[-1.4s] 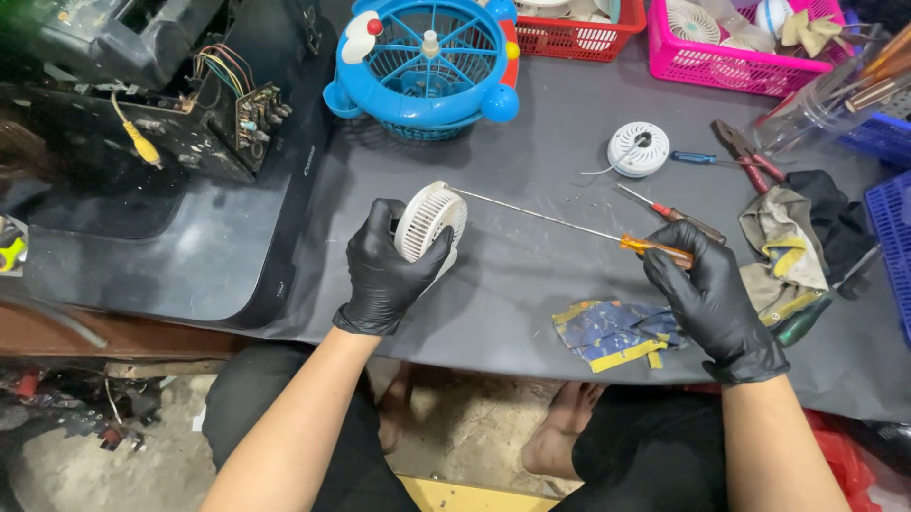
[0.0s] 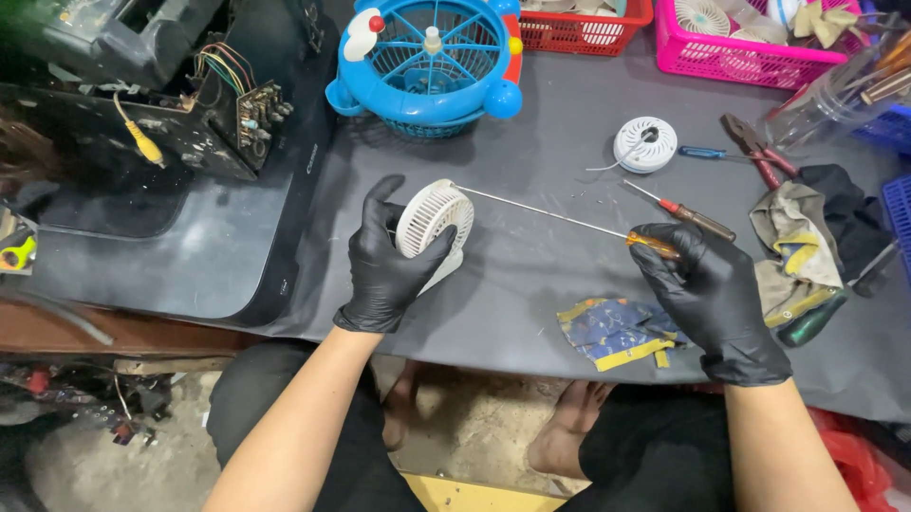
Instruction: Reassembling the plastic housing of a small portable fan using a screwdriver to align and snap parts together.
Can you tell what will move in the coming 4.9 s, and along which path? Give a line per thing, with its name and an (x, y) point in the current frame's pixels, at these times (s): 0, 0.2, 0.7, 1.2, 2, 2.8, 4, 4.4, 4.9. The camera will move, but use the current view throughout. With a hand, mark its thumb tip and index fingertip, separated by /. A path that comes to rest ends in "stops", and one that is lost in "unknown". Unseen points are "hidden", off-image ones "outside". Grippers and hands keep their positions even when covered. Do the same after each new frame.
small white portable fan with base: (436, 226) (437, 231) (433, 222) (425, 212) (431, 209) (439, 220) (443, 227) (438, 225) (419, 211)
long orange-handled screwdriver: (572, 220) (565, 229) (567, 237) (542, 229) (592, 214) (580, 214) (580, 223) (572, 222) (554, 236)
left hand: (449, 232)/(400, 180) (446, 227)/(423, 192) (446, 224)/(418, 192) (440, 223)/(415, 188) (435, 227)/(414, 188) (452, 229)/(424, 191) (447, 231)/(424, 195) (443, 228)/(419, 191) (435, 221)/(407, 184)
right hand: (644, 249)/(644, 234) (633, 258)/(632, 252) (637, 263)/(622, 275) (613, 276)/(608, 259) (661, 251)/(655, 237) (664, 239)/(656, 227) (659, 247)/(654, 231) (659, 247)/(649, 245) (620, 272)/(611, 248)

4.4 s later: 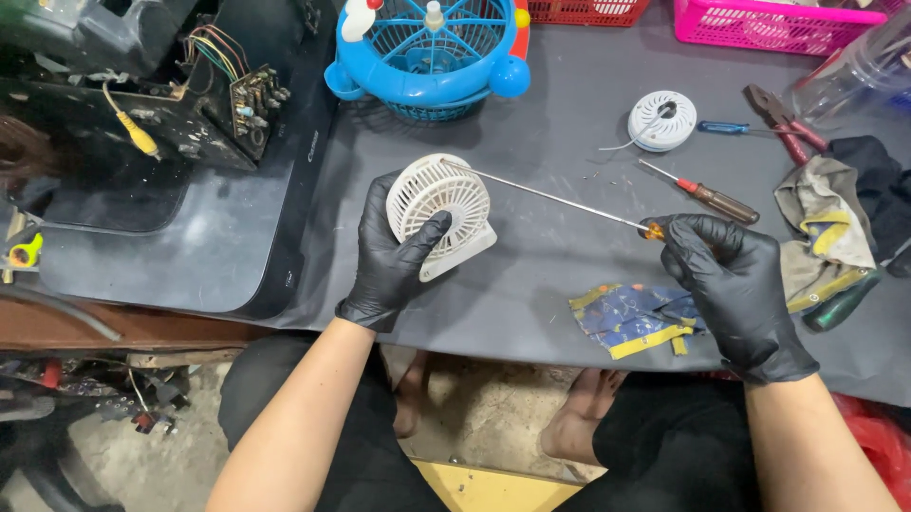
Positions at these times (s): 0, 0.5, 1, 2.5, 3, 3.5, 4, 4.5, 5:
small white portable fan with base: (440, 213) (420, 200) (424, 200) (426, 202) (415, 192) (422, 197) (419, 191) (427, 195) (418, 190)
long orange-handled screwdriver: (581, 206) (561, 222) (555, 212) (552, 225) (531, 222) (537, 226) (533, 220) (541, 226) (541, 213)
left hand: (445, 216)/(419, 179) (437, 210)/(406, 171) (436, 199)/(399, 169) (439, 207)/(413, 179) (433, 199)/(400, 154) (437, 204)/(409, 160) (434, 201)/(404, 153) (440, 207)/(413, 157) (433, 200)/(401, 150)
right hand: (674, 230)/(663, 228) (632, 258)/(623, 233) (626, 252)/(614, 248) (620, 249)/(606, 274) (578, 263)/(589, 254) (599, 260)/(588, 286) (580, 267)/(588, 258) (594, 252)/(596, 285) (590, 248)/(596, 245)

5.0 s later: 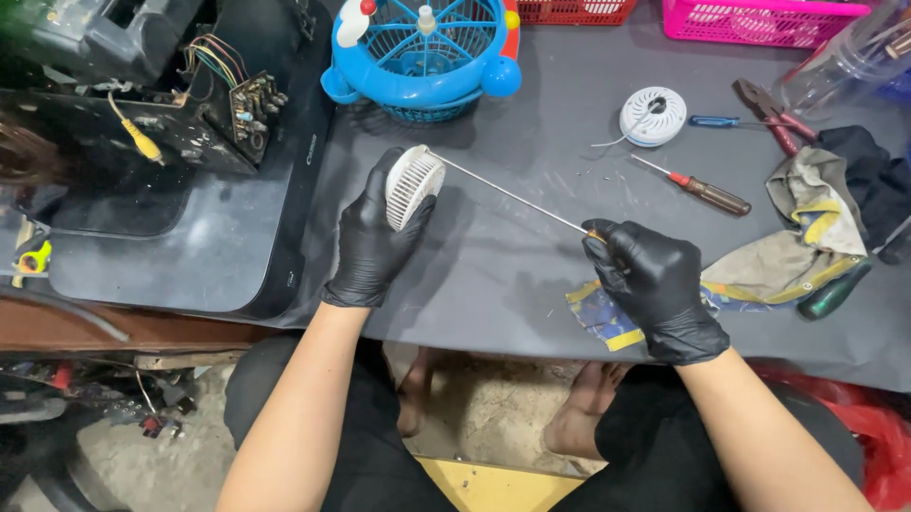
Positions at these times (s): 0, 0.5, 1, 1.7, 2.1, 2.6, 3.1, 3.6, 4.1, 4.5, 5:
long orange-handled screwdriver: (535, 208) (536, 215) (532, 209) (539, 202) (540, 205) (541, 199) (543, 206) (538, 202) (554, 197) (537, 204) (545, 199)
left hand: (430, 198)/(397, 149) (433, 204)/(406, 154) (433, 197)/(402, 148) (427, 199)/(402, 153) (433, 204)/(412, 152) (427, 201)/(401, 156) (435, 199)/(416, 147) (431, 196)/(405, 156) (440, 196)/(410, 149) (435, 188)/(408, 139) (436, 188)/(410, 141)
right hand: (583, 241)/(589, 238) (593, 234)/(588, 268) (591, 247)/(593, 236) (589, 242)/(596, 230) (603, 233)/(594, 247) (601, 233)/(609, 215) (606, 231)/(610, 255) (609, 237)/(607, 224) (625, 231)/(635, 215) (609, 244)/(608, 233) (614, 234)/(627, 220)

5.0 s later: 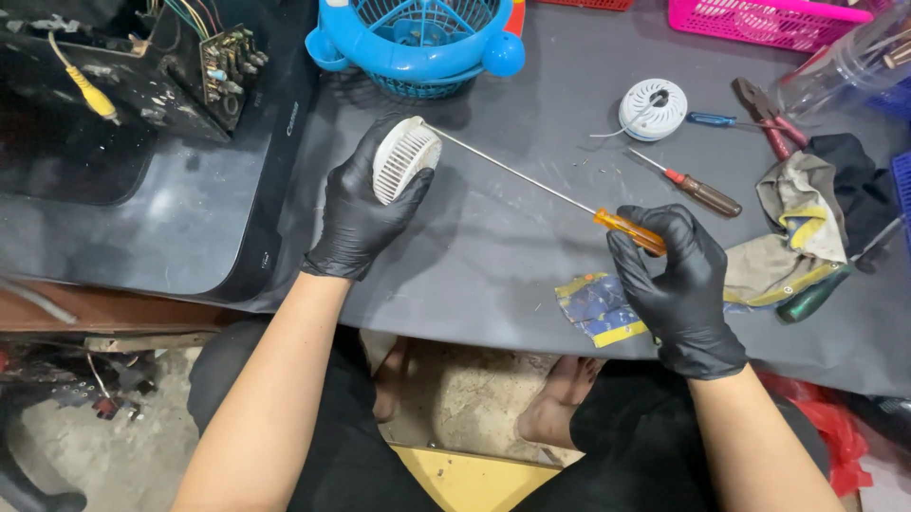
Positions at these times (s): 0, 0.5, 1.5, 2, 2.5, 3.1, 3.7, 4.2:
left hand: (430, 169)/(404, 115) (434, 172)/(409, 122) (430, 178)/(410, 122) (423, 182)/(413, 124) (423, 188)/(414, 123) (430, 183)/(414, 117) stops
right hand: (614, 229)/(628, 216) (623, 221)/(610, 229) (615, 219)/(606, 238) (640, 221)/(637, 194) (632, 221)/(613, 245) (607, 230)/(605, 223) (607, 229)/(618, 221) (612, 231)/(628, 210)

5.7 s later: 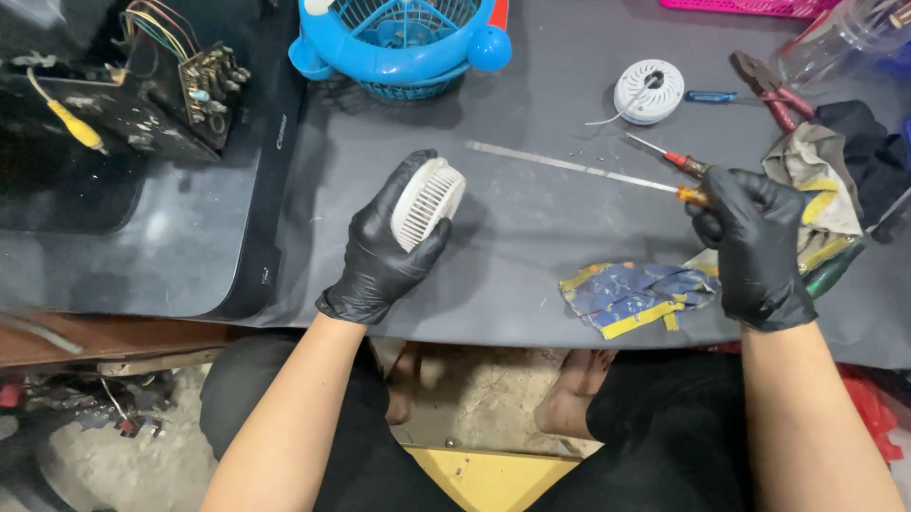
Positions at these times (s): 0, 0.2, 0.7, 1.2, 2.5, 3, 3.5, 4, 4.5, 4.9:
small white portable fan with base: (427, 205) (433, 222) (452, 254) (414, 210) (427, 217) (427, 217) (423, 215) (420, 211) (415, 209) (405, 199)
long orange-handled screwdriver: (609, 175) (708, 94) (752, 96) (583, 189) (585, 192) (586, 191) (576, 190) (559, 197) (569, 189) (548, 208)
left hand: (444, 216)/(421, 158) (432, 219)/(428, 160) (440, 253)/(473, 197) (416, 201)/(407, 150) (429, 211)/(424, 161) (428, 210)/(425, 160) (424, 210)/(419, 156) (425, 204)/(410, 150) (420, 206)/(406, 148) (414, 202)/(402, 146)
right hand: (712, 167)/(698, 199) (790, 132)/(782, 165) (798, 132)/(767, 162) (668, 196)/(665, 190) (669, 195)/(666, 192) (669, 192)/(665, 189) (670, 191)/(659, 210) (645, 219)/(650, 209) (662, 203)/(658, 202) (630, 239)/(629, 226)

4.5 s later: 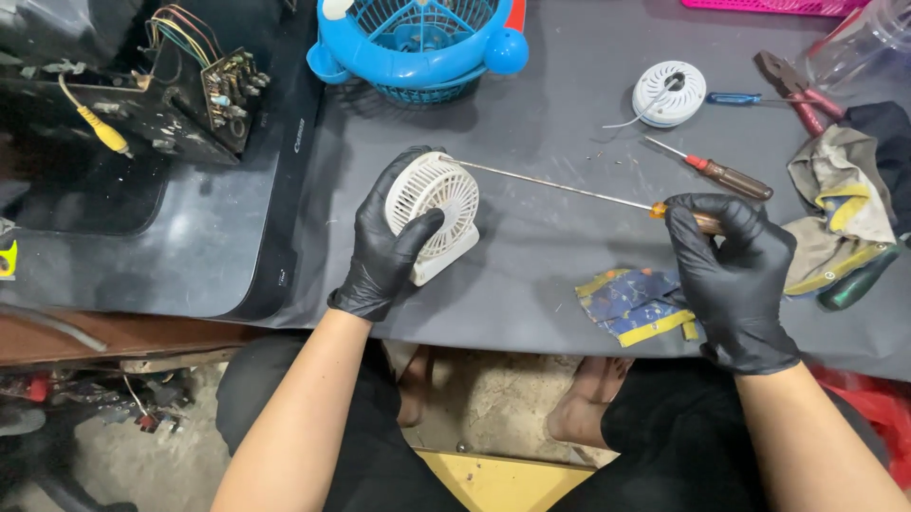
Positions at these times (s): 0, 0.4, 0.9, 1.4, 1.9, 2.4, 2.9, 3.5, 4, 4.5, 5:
small white portable fan with base: (433, 213) (423, 203) (431, 200) (429, 203) (436, 199) (439, 199) (418, 196) (478, 228) (502, 222) (524, 241) (539, 251)
long orange-handled screwdriver: (588, 193) (568, 215) (592, 193) (578, 204) (581, 206) (590, 206) (714, 113) (740, 123) (727, 132) stops
left hand: (438, 210)/(424, 152) (432, 207)/(420, 150) (446, 213)/(429, 153) (445, 212)/(419, 143) (454, 215)/(433, 142) (452, 219)/(436, 152) (429, 191)/(396, 145) (466, 209)/(457, 182) (501, 221)/(486, 195) (524, 247)/(503, 178) (547, 269)/(538, 212)
right hand: (685, 209)/(681, 208) (652, 246)/(651, 232) (676, 223)/(695, 199) (656, 221)/(656, 215) (657, 212)/(647, 229) (673, 215)/(654, 237) (772, 152)/(762, 161) (735, 151)/(756, 134) (593, 165)/(598, 154) (557, 196)/(563, 205) (568, 225)/(579, 226)

